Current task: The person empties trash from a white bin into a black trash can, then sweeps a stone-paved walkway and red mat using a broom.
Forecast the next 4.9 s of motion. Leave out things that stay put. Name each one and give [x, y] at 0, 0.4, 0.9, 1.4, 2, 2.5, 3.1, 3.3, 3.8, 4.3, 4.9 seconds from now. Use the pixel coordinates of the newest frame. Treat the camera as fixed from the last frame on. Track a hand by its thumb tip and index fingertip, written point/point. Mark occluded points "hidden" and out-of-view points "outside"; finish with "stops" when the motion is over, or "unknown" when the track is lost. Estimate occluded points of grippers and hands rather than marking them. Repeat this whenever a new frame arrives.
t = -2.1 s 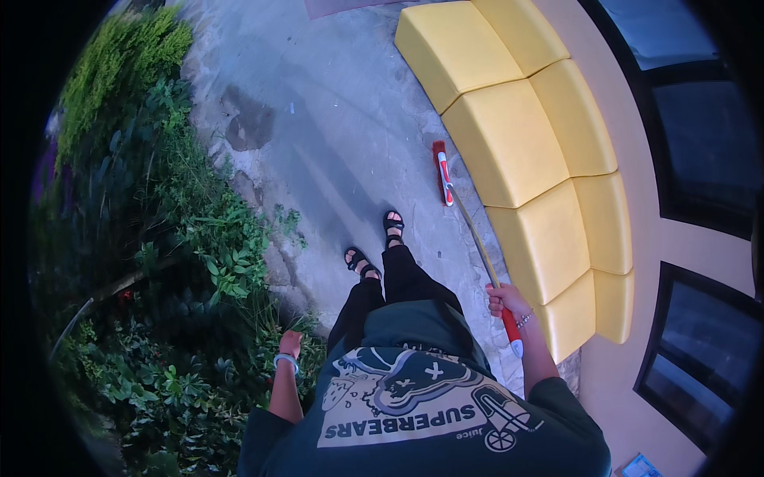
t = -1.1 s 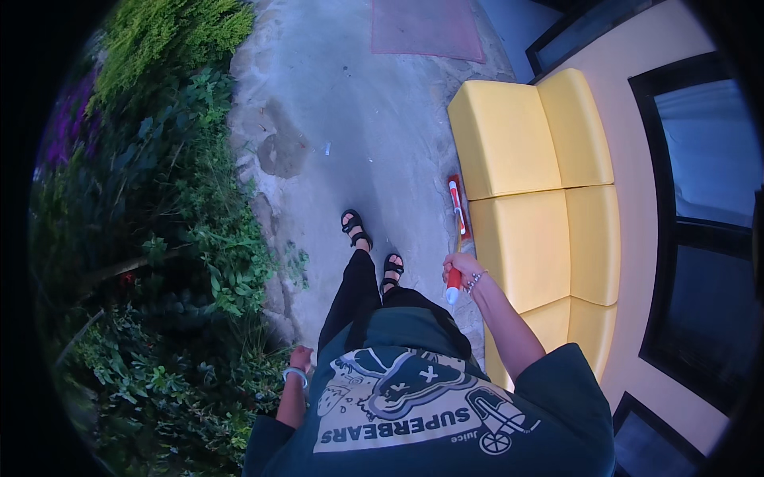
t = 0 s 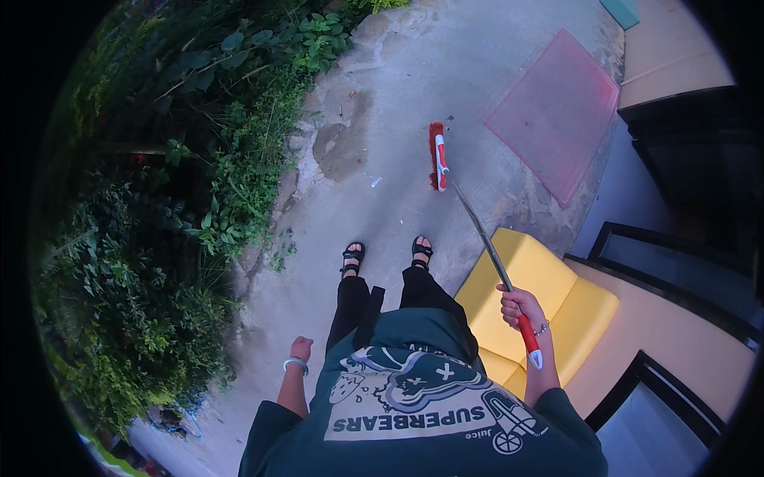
red and white broom with metal handle: [480, 229] [477, 236] [384, 323] [357, 373] [378, 320] [320, 396] [378, 219] [378, 222] [323, 207] [356, 192] [272, 223]
left hand: [311, 340]/[310, 343] [359, 367]/[357, 370] [397, 398]/[398, 399] [413, 411]/[416, 411] [413, 405]/[415, 404] [421, 414]/[422, 414] [396, 384]/[396, 386] [381, 379]/[382, 378] [375, 391]/[374, 393] [386, 374]/[386, 376] [319, 360]/[321, 356]
right hand: [506, 296]/[502, 291] [489, 262]/[495, 262] [444, 351]/[441, 349] [378, 360]/[380, 364] [424, 344]/[431, 344] [331, 390]/[334, 388] [411, 236]/[414, 237] [403, 261]/[411, 259] [357, 199]/[353, 207] [387, 240]/[387, 238] [292, 213]/[293, 217]

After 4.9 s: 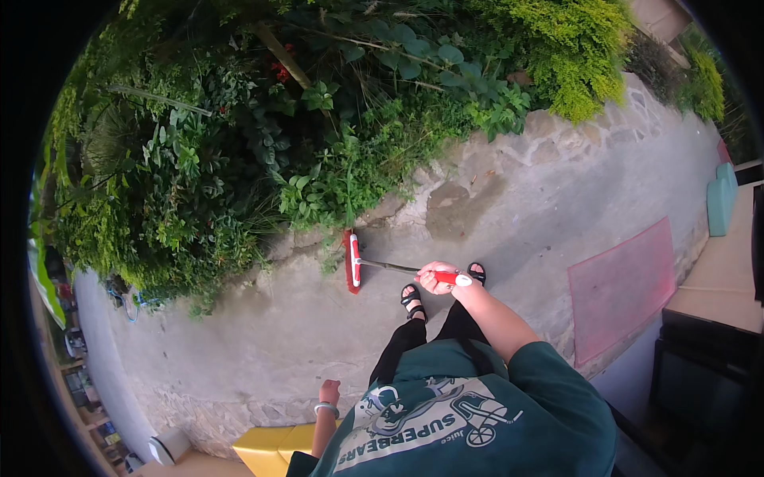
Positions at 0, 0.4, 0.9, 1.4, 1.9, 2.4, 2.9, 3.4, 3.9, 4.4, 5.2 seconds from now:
red and white broom with metal handle: [398, 267] [505, 205] [512, 183] [552, 209] [469, 236] [566, 211] [452, 264] [545, 255] [454, 294] [578, 243] [529, 274]
left hand: [338, 387]/[340, 384] [384, 399]/[384, 397] [402, 364]/[403, 362] [410, 372]/[409, 373] [421, 369]/[417, 373] [438, 371]/[434, 376] [428, 374]/[425, 379] [420, 402]/[419, 404] [409, 391]/[407, 391] [464, 409]/[461, 411] [455, 436]/[454, 438]
right hand: [421, 272]/[420, 277] [524, 229]/[524, 230] [530, 206]/[530, 206] [550, 250]/[555, 250] [492, 247]/[494, 249] [573, 251]/[577, 251] [485, 269]/[488, 272] [552, 288]/[557, 288] [488, 306]/[487, 310] [589, 271]/[591, 272] [550, 288]/[551, 293]

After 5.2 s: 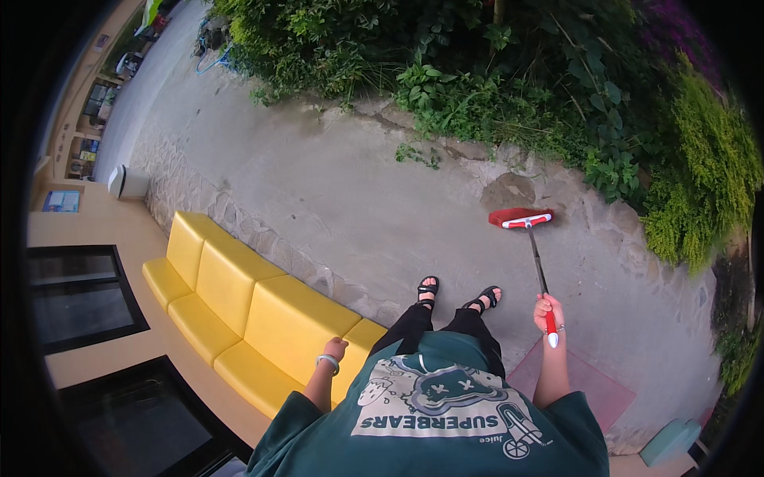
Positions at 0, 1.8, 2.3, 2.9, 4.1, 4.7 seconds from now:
red and white broom with metal handle: [538, 266] [365, 239] [237, 197] [321, 202] [244, 99] [234, 106]
left hand: [348, 341]/[346, 343] [330, 324]/[331, 326] [281, 330]/[283, 334] [272, 273]/[274, 279] [257, 111]/[255, 113] [246, 116]/[247, 120]
right hand: [543, 295]/[541, 298] [398, 297]/[394, 295] [246, 205]/[248, 208] [318, 231]/[318, 231] [240, 106]/[238, 110] [228, 110]/[226, 113]

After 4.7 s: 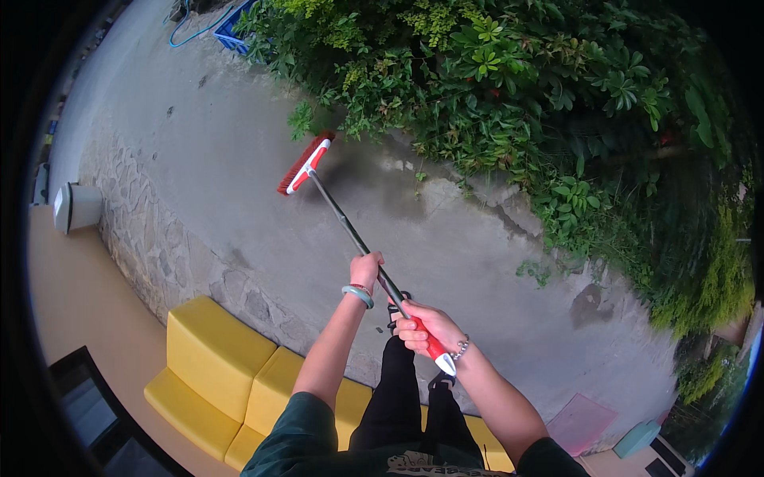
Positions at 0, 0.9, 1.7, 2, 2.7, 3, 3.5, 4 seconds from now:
red and white broom with metal handle: [358, 241] [415, 318] [555, 402] [456, 391] [539, 436] [503, 437] [494, 424] [483, 439]
left hand: [380, 259]/[378, 263] [441, 341]/[438, 343] [542, 416]/[538, 419] [451, 391]/[447, 398] [526, 451]/[521, 453] [491, 443]/[488, 445] [488, 437]/[483, 440] [485, 455]/[479, 458]
right hand: [410, 307]/[397, 310] [470, 408]/[460, 402] [547, 466]/[548, 460] [480, 443]/[477, 438] outside/[526, 472] outside/[502, 471] [501, 470]/[500, 460] outside

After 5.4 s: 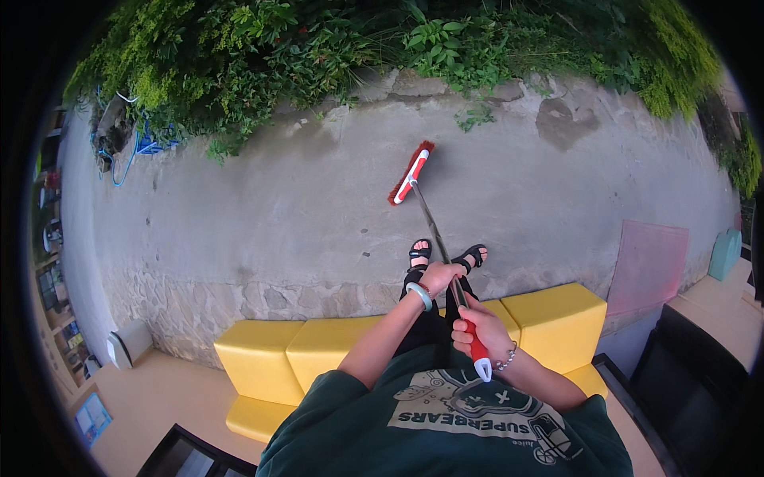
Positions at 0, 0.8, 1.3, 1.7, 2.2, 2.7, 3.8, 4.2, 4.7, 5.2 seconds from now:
red and white broom with metal handle: [441, 246] [506, 243] [571, 261] [597, 274] [594, 249] [572, 218] [661, 197] [655, 198] [654, 196] [675, 238]
left hand: [455, 269]/[452, 276] [508, 266]/[504, 271] [562, 290]/[547, 294] [417, 211]/[407, 209] [430, 160]/[432, 163] [451, 97]/[447, 95] [593, 86]/[587, 82] [603, 87]/[596, 81] [628, 81]/[624, 77] [625, 79]/[622, 77]
right hand: [461, 310]/[458, 298] [532, 297]/[527, 288] [587, 336]/[580, 318] [602, 315]/[596, 305] [554, 327]/[566, 316] [542, 259]/[549, 258] [641, 225]/[647, 226] [644, 216]/[647, 219] [648, 208]/[650, 213] [674, 238]/[670, 247]

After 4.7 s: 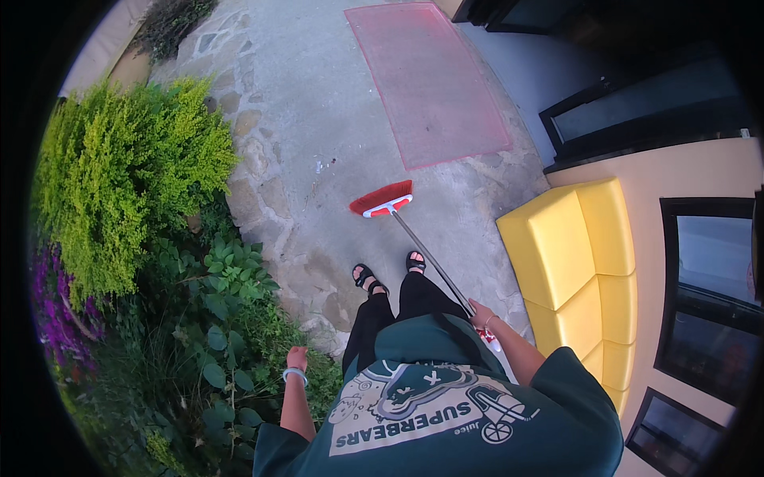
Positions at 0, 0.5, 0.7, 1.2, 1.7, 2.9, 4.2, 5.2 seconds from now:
red and white broom with metal handle: [432, 261] [484, 220] [510, 192] [469, 137] [437, 97] outside outside outside
left hand: [309, 347]/[305, 349] [307, 349]/[305, 348] [312, 337]/[310, 341] [343, 271]/[339, 278] [326, 238]/[321, 243] [274, 86]/[270, 93] [341, 25]/[338, 30] [417, 52]/[419, 58]
right hand: [471, 311]/[470, 293] [507, 278]/[509, 260] [511, 221]/[512, 214] [511, 160]/[501, 158] [443, 110]/[444, 110] outside outside outside

